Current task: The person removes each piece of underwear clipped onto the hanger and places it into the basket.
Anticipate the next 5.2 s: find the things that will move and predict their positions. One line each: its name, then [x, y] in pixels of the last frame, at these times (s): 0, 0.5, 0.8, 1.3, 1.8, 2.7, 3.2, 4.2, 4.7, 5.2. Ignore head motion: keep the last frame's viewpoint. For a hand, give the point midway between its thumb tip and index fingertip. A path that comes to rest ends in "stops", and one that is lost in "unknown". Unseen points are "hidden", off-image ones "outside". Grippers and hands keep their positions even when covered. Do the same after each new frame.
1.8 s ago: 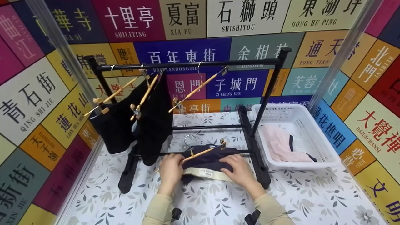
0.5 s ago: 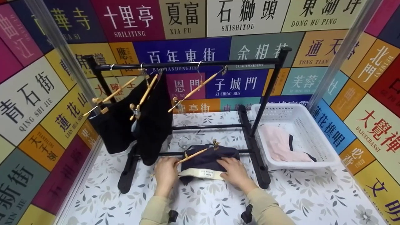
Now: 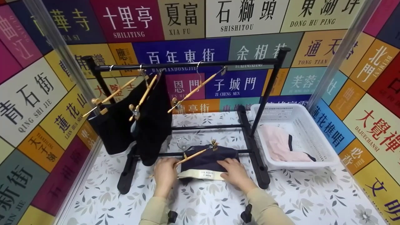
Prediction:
navy underwear with cream waistband: [206, 162] [207, 162] [207, 162] [207, 162] [209, 164] [220, 165] [236, 157] [264, 140] [279, 139] [287, 135]
wooden clip hanger: [187, 159] [187, 160] [187, 160] [187, 160] [187, 160] [190, 158] [187, 157] [174, 147] [169, 144] [165, 142]
left hand: [182, 160] [182, 160] [182, 161] [182, 161] [183, 161] [185, 159] [182, 158] [170, 148] [164, 146] [161, 145]
right hand: [223, 164] [223, 166] [224, 167] [224, 167] [229, 166] [242, 152] [254, 141] [289, 125] [305, 123] [316, 119]

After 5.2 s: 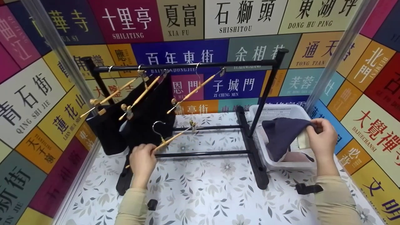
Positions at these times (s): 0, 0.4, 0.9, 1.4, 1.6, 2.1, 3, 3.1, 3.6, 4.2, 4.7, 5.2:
navy underwear with cream waistband: [286, 136] [294, 130] [293, 139] [287, 143] stops
wooden clip hanger: [164, 143] [164, 144] [165, 146] [164, 145] [163, 144] [161, 138] [160, 127] [160, 126] [159, 117] [156, 108] [158, 101] [161, 92]
left hand: [160, 146] [159, 146] [160, 148] [159, 148] [158, 146] [156, 139] [154, 129] [154, 128] [152, 119] [149, 111] [151, 104] [154, 95]
right hand: [314, 120] [324, 116] [318, 123] [309, 128] [307, 130] [298, 133] [286, 141] [284, 141] [277, 143] [269, 144] [261, 146] [254, 148]

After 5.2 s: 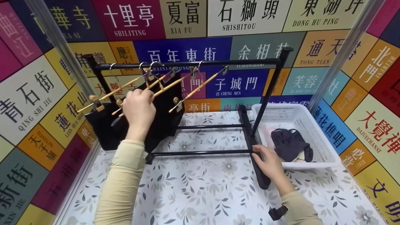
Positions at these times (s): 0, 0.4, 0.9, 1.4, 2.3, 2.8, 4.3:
wooden clip hanger: [162, 90] [167, 87] [172, 85] [177, 88] [176, 87] [175, 87] [174, 92]
left hand: [156, 93] [160, 90] [165, 89] [170, 94] [175, 94] [174, 94] [149, 93]
right hand: [257, 148] [251, 149] [243, 152] [237, 154] [232, 146] [231, 145] [222, 152]

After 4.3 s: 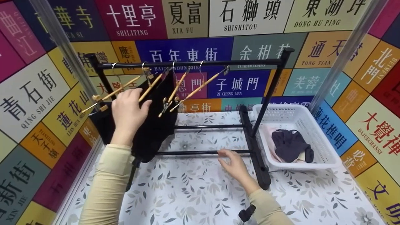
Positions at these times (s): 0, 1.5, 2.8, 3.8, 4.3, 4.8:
black underwear: [156, 123] [152, 119] [148, 121] [166, 144] [170, 154] [178, 159]
wooden clip hanger: [146, 92] [147, 91] [141, 91] [161, 126] [173, 139] [181, 149]
left hand: [151, 92] [140, 100] [130, 105] [149, 136] [159, 147] [165, 154]
right hand: [222, 152] [218, 155] [212, 142] [218, 139] [221, 137] [221, 134]

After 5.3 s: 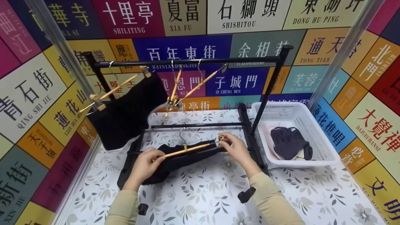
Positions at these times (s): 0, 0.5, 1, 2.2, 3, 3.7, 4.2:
black underwear: [181, 161] [190, 162] [197, 162] [202, 161] stops
wooden clip hanger: [186, 151] [195, 149] [203, 148] [209, 148] [209, 148] [209, 147] [209, 143]
left hand: [169, 154] [178, 151] [186, 148] [191, 146] [191, 146] [191, 146] [191, 143]
right hand: [223, 136] [234, 138] [244, 138] [248, 139] [248, 140] [247, 137] [247, 132]

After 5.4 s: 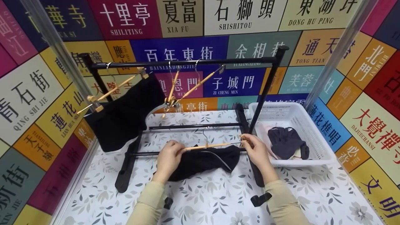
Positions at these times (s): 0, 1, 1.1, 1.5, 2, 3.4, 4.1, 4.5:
wooden clip hanger: [207, 146] [207, 148] [207, 147] [208, 148] [209, 148] [210, 150] [212, 150] [213, 152]
right hand: [245, 136] [241, 134] [240, 134] [234, 136] [230, 140] [232, 144] [233, 146] [234, 147]

